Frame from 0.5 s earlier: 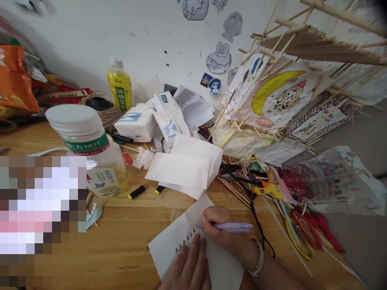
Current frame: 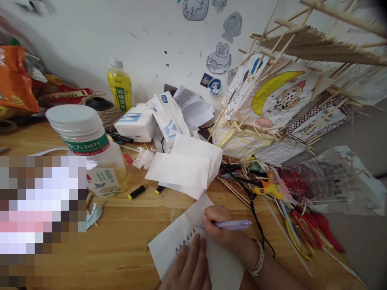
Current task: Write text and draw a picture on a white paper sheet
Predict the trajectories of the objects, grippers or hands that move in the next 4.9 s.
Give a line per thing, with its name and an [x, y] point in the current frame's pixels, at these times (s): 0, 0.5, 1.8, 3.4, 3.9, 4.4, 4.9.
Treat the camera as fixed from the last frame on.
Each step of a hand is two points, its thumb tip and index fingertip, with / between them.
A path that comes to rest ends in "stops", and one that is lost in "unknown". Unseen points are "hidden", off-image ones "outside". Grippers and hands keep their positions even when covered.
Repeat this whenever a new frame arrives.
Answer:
white paper sheet with handwriting: [197, 251] [197, 251] [197, 251] [197, 251] [209, 246] [208, 245] [216, 226]
purple pen: [226, 225] [226, 224] [226, 226] [228, 221] [263, 200] [264, 192] [252, 195]
right hand: [204, 218]/[214, 228] [205, 217]/[215, 228] [204, 218]/[214, 230] [206, 213]/[213, 226] [244, 184]/[246, 196] [253, 176]/[248, 185] [234, 184]/[230, 186]

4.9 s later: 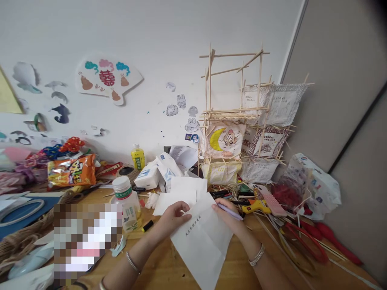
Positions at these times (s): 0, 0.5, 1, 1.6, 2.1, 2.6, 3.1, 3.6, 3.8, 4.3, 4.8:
white paper sheet with handwriting: [203, 241] [213, 222] [209, 233] [208, 250] [206, 253] stops
purple pen: [229, 211] [237, 206] [233, 214] [227, 226] [220, 232] [223, 240] [223, 241] [223, 241] [223, 240] [222, 242] [224, 243]
left hand: [192, 216]/[187, 213] [179, 268]/[178, 252] [178, 197]/[196, 204] [189, 237]/[200, 229] [197, 249]/[203, 220] [198, 249]/[205, 225] [198, 249]/[205, 226] [198, 250]/[205, 225] [199, 247]/[205, 225] [198, 250]/[205, 226] [199, 251]/[204, 226]
right hand: [213, 205]/[213, 207] [224, 195]/[223, 199] unknown

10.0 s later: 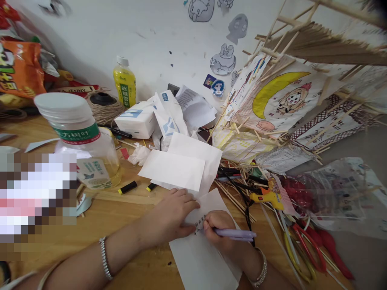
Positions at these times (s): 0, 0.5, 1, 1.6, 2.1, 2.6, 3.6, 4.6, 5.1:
purple pen: [229, 233] [228, 231] [228, 231] [229, 231] [235, 225] [228, 229] stops
right hand: [205, 222]/[214, 236] [205, 222]/[215, 236] [204, 222]/[213, 237] [205, 222]/[214, 236] [212, 216]/[217, 230] [204, 221]/[212, 233] stops

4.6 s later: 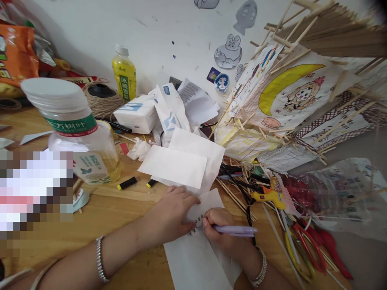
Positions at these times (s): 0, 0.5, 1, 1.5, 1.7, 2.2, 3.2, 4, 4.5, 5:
white paper sheet with handwriting: [202, 246] [202, 246] [202, 246] [202, 246] [202, 246] [202, 246] [202, 246] [202, 246] [208, 246] [214, 236]
left hand: [192, 222]/[201, 206] [192, 223]/[201, 206] [192, 223]/[201, 207] [192, 223]/[201, 207] [191, 223]/[200, 207] [191, 224]/[200, 207] [192, 223]/[201, 207] [191, 222]/[200, 206] [190, 210]/[204, 196] [197, 197]/[195, 174]

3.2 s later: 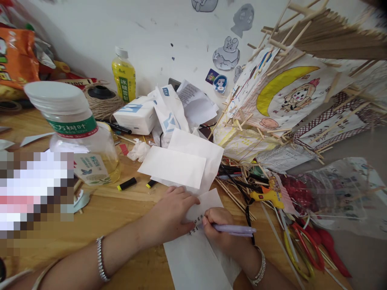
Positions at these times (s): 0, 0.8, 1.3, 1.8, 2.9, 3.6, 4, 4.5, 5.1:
white paper sheet with handwriting: [201, 246] [201, 246] [207, 245] [213, 235] [219, 211] [202, 238] [193, 247] [188, 241] [189, 243]
purple pen: [229, 229] [228, 226] hidden hidden [262, 217] [245, 210] [239, 227] [223, 215] [218, 222]
left hand: [191, 223]/[200, 207] [191, 222]/[200, 206] [190, 210]/[204, 196] [197, 197]/[194, 174] [194, 184]/[184, 173] [184, 206]/[185, 191] [180, 214]/[185, 213] [185, 215]/[183, 205] [185, 218]/[185, 205]

